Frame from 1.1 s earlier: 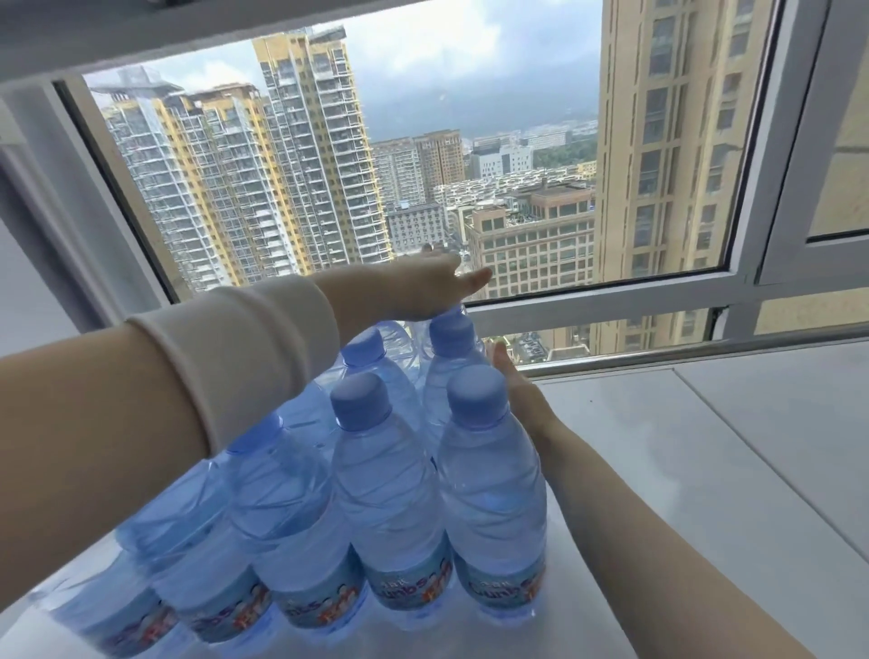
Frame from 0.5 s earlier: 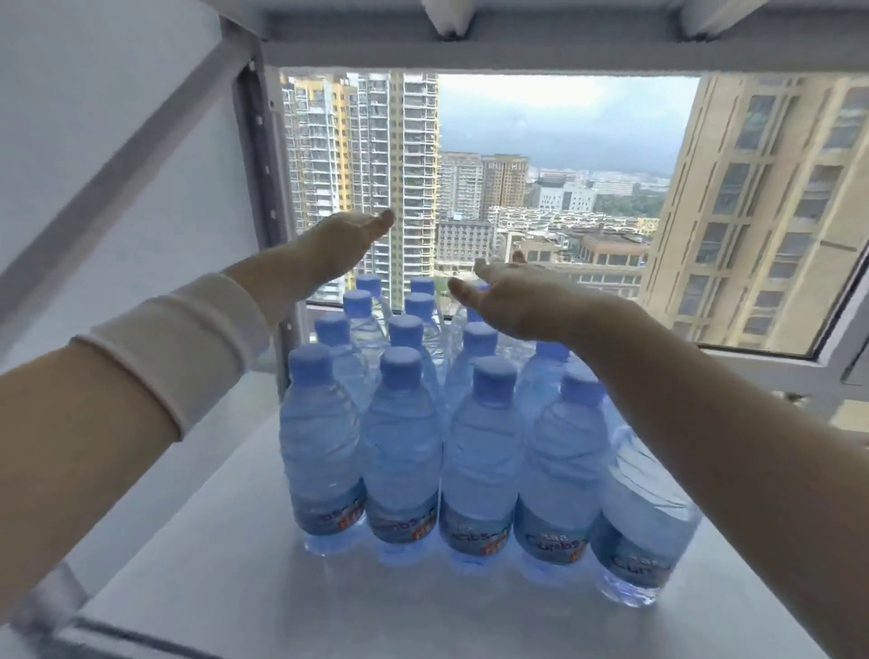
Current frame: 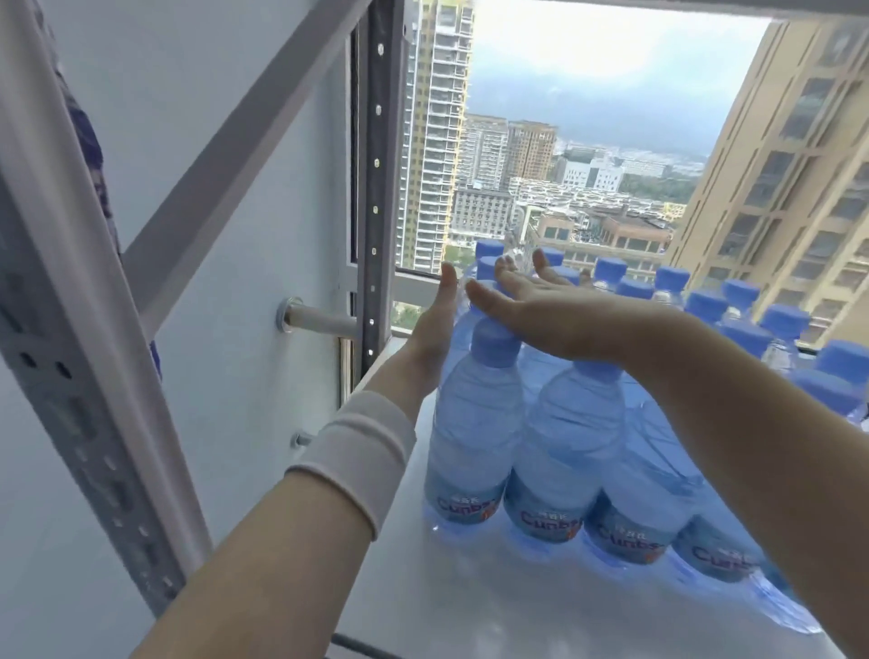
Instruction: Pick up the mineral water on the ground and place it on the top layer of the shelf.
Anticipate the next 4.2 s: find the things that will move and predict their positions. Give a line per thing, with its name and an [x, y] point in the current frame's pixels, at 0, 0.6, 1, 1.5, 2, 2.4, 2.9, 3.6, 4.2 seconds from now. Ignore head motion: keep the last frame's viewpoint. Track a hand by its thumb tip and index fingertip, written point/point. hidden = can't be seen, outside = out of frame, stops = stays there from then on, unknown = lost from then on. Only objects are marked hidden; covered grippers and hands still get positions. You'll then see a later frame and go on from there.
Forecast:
clear water bottle with blue cap: [801, 577] [801, 577] [801, 577] [801, 577] [801, 577] [801, 577] [801, 577] [820, 497] [816, 492]
clear water bottle with blue cap: [726, 523] [726, 523] [726, 523] [726, 523] [726, 523] [726, 523] [726, 523] [726, 523] [749, 480]
left hand: [464, 277]/[485, 303] [439, 359]/[464, 352] [407, 352]/[447, 339] [442, 286]/[488, 302] [459, 297]/[467, 319] [561, 168]/[530, 201] outside/[841, 332] outside [861, 448]/[843, 405]
right hand: [465, 288]/[493, 262] [459, 285]/[484, 261] [461, 279]/[483, 259] [485, 245]/[488, 232] [478, 244]/[488, 234] [632, 226]/[637, 215] outside/[835, 411] [862, 590]/[850, 490] [838, 572]/[865, 497]

